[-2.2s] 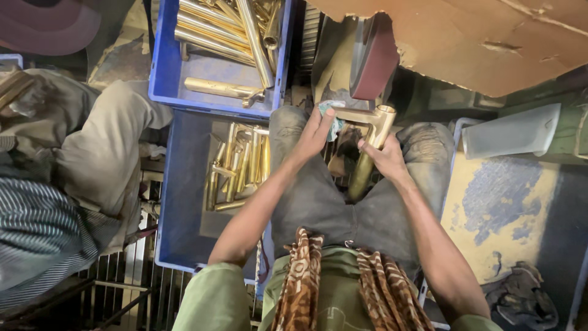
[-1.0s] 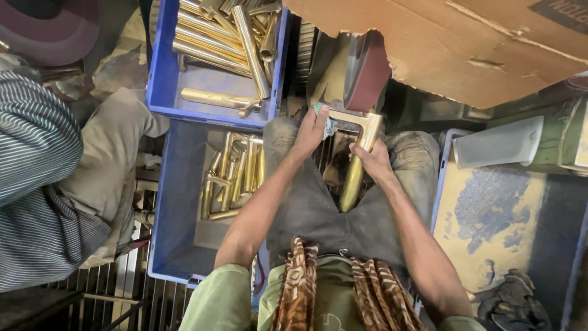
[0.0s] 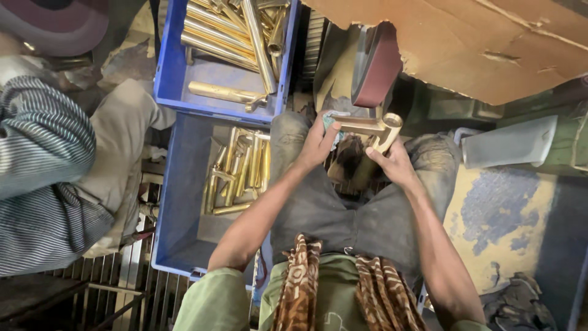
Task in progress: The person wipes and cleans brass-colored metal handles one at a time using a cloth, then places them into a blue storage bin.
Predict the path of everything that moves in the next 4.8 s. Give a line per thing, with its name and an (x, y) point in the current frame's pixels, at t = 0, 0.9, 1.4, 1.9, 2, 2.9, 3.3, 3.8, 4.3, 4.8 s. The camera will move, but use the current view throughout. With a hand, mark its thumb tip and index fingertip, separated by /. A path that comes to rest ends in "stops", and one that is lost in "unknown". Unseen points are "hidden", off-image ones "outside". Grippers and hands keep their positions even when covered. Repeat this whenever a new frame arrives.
brass faucet body with spout: (382, 133) (376, 155) (376, 152) (387, 158) (391, 152) (372, 125) (367, 122) stops
small teal cloth: (333, 127) (333, 144) (331, 146) (337, 154) (337, 154) (338, 134) (334, 132) stops
left hand: (336, 121)/(339, 112) (334, 137)/(345, 133) (338, 138)/(343, 140) (343, 150)/(348, 146) (339, 151)/(349, 142) (340, 129)/(343, 122) (336, 125)/(339, 121) (334, 123)/(338, 118) stops
right hand: (367, 149)/(373, 130) (376, 156)/(391, 144) (381, 154)/(390, 139) (399, 144)/(388, 146) (405, 138)/(396, 140) (390, 105)/(382, 111) (387, 103)/(375, 111) (387, 113)/(375, 111) stops

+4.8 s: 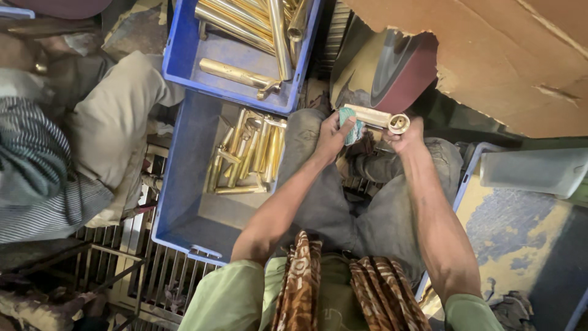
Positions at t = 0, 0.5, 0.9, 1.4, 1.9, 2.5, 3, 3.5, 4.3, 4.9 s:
brass faucet body with spout: (383, 120) (389, 122) (394, 124) (401, 124) (402, 158) (410, 193) (413, 174) (411, 143) (398, 126) (420, 174)
small teal cloth: (352, 126) (357, 127) (362, 128) (367, 127) (359, 144) (363, 144) (362, 133) (360, 119) (350, 112) (358, 146)
left hand: (353, 118)/(356, 114) (358, 119)/(362, 116) (364, 121)/(366, 118) (370, 120)/(372, 118) (363, 142)/(365, 137) (370, 144)/(379, 136) (363, 123)/(372, 127) (361, 113)/(371, 118) (351, 104)/(360, 108) (359, 138)/(368, 136)
right hand: (404, 113)/(394, 113) (408, 116)/(400, 116) (415, 118)/(400, 118) (422, 116)/(412, 123) (423, 156)/(412, 152) (411, 198)/(411, 182) (413, 177)/(409, 167) (412, 139)/(407, 136) (395, 117)/(390, 117) (422, 177)/(416, 166)

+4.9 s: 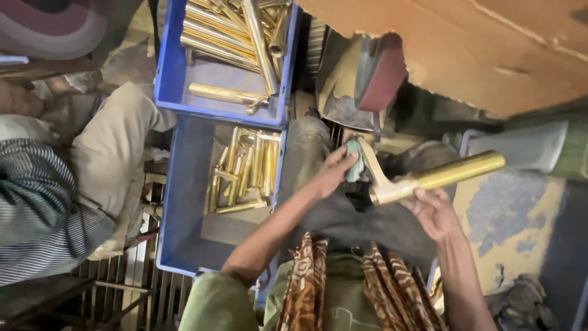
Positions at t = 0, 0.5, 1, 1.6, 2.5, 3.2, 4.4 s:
brass faucet body with spout: (418, 183) (447, 211) (442, 215) (413, 209) (419, 209) (419, 208) (394, 189)
small teal cloth: (355, 160) (389, 170) (397, 173) (387, 168) (392, 170) (397, 169) (368, 150)
left hand: (354, 152)/(364, 149) (396, 169)/(402, 165) (404, 174)/(412, 163) (394, 168)/(397, 160) (395, 175)/(398, 167) (400, 173)/(403, 165) (374, 151)/(374, 150)
right hand: (421, 187)/(413, 175) (435, 216)/(436, 198) (425, 219)/(435, 200) (409, 216)/(395, 212) outside (408, 219)/(430, 198) (395, 201)/(411, 184)

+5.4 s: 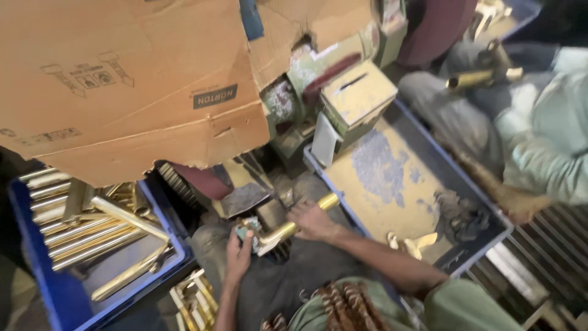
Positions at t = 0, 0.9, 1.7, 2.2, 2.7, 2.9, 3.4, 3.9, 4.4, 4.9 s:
brass faucet body with spout: (287, 230) (279, 240) (281, 238) (281, 237) (283, 237) (280, 236) (275, 262) (271, 239) (270, 219) (261, 219)
small teal cloth: (247, 233) (240, 244) (240, 238) (240, 233) (241, 231) (238, 231) (248, 265) (247, 258) (229, 253) (223, 256)
left hand: (248, 236)/(248, 229) (241, 241)/(237, 230) (244, 233)/(250, 233) (242, 230)/(248, 228) (242, 228)/(249, 225) (241, 229)/(248, 227) (254, 257)/(258, 252) (236, 252)/(242, 242) (226, 254)/(227, 241) (219, 256)/(221, 238)
right hand: (295, 238)/(291, 223) (289, 244)/(282, 227) (290, 241)/(284, 225) (289, 241)/(283, 225) (291, 241)/(284, 226) (289, 239)/(284, 225) (290, 262)/(274, 250) (275, 245)/(272, 230) (278, 236)/(273, 221) (277, 239)/(265, 220)

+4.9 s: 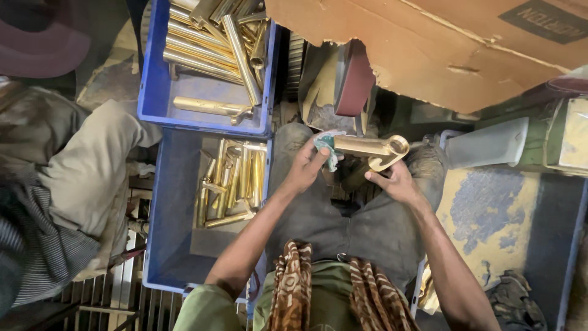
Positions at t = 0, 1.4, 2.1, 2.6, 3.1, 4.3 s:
brass faucet body with spout: (379, 150) (362, 137) (360, 142) (361, 145) (362, 145) (374, 152)
small teal cloth: (327, 150) (327, 137) (324, 133) (319, 131) (320, 130) (323, 157)
left hand: (327, 147)/(336, 133) (335, 137)/(326, 126) (331, 130)/(322, 121) (323, 122)/(326, 122) (319, 118)/(326, 121) (330, 162)/(326, 145)
right hand: (368, 175)/(373, 151) (355, 152)/(363, 128) (351, 151)/(358, 132) (352, 152)/(360, 136) (351, 152)/(362, 140) (369, 169)/(381, 150)

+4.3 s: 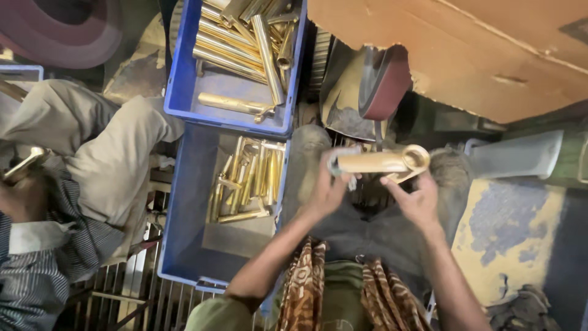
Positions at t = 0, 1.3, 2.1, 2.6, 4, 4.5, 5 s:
brass faucet body with spout: (393, 164) (419, 161) (402, 158) (401, 157) (396, 155) (400, 155) (396, 157)
small teal cloth: (341, 165) (368, 157) (361, 150) (360, 149) (355, 146) stops
left hand: (348, 172)/(344, 153) (375, 164)/(374, 139) (365, 145)/(369, 143) (361, 143)/(367, 141) (357, 139)/(363, 139) stops
right hand: (386, 181)/(399, 162) (407, 174)/(419, 156) (393, 166)/(401, 152) (390, 163)/(400, 151) (387, 160)/(393, 152) (390, 161)/(396, 150) (386, 160)/(391, 151)

